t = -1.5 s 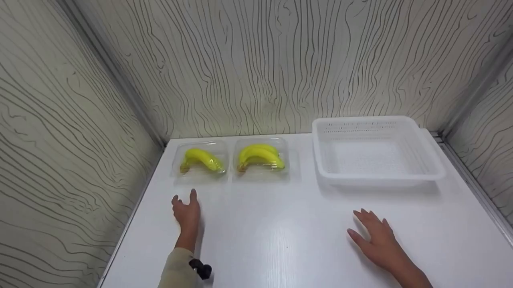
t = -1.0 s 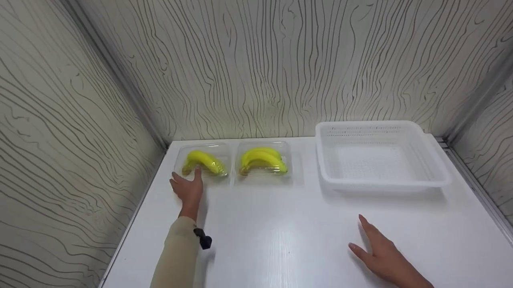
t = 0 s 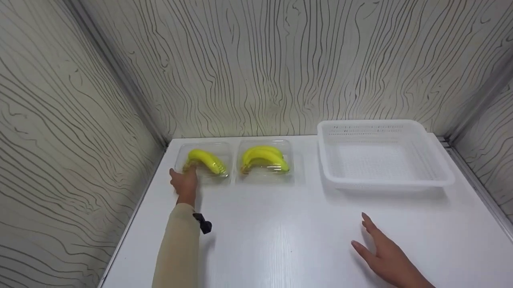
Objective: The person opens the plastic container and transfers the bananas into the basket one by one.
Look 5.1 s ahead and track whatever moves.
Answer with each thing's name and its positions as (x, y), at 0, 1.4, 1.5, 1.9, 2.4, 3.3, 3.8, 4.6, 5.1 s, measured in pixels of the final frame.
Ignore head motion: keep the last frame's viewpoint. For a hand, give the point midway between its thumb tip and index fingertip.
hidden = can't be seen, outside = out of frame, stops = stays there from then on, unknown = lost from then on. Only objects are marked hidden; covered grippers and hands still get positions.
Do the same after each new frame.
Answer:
clear plastic clamshell container: (204, 161) (205, 196) (207, 199) (217, 211) (232, 213) (255, 209) (272, 208) (281, 210) (284, 213)
yellow banana bunch: (206, 158) (208, 195) (210, 198) (221, 210) (235, 209) (257, 203) (274, 202) (284, 205) (287, 207)
left hand: (187, 174) (185, 208) (187, 211) (197, 222) (214, 221) (240, 215) (256, 213) (265, 216) (268, 220)
right hand: (363, 233) (292, 232) (288, 232) (273, 227) (267, 218) (288, 211) (304, 210) (316, 213) (317, 215)

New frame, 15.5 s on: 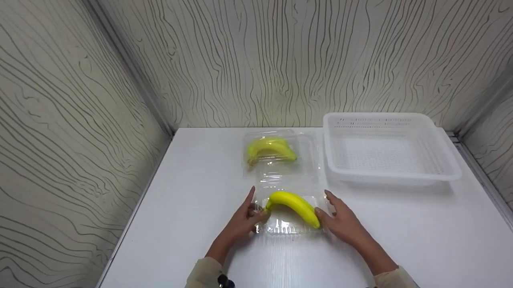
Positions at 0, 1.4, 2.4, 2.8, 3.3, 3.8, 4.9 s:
yellow banana bunch: (294, 202) (290, 200) (291, 201) (291, 200) (291, 196) (295, 187) (322, 176)
right hand: (326, 207) (297, 209) (297, 209) (297, 209) (300, 205) (305, 198) (333, 189)

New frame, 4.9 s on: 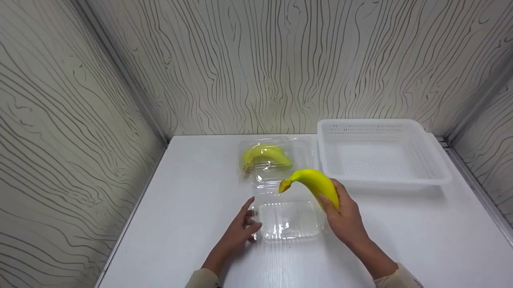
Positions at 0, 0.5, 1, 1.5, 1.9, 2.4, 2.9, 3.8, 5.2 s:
yellow banana bunch: (317, 182) (330, 175) (347, 162) (358, 149) (355, 141) (343, 146) (344, 147) (350, 154) (352, 155)
right hand: (328, 195) (341, 187) (358, 173) (372, 160) (371, 150) (357, 152) (362, 155) (370, 163) (370, 166)

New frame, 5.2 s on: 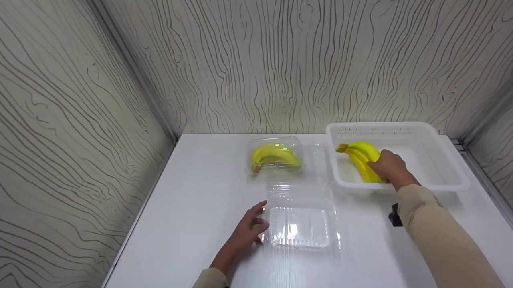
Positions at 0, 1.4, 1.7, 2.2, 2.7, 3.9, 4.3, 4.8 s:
right hand: (382, 169) (379, 162) (366, 152) (341, 180) (337, 201) (334, 214) (332, 213) (332, 208)

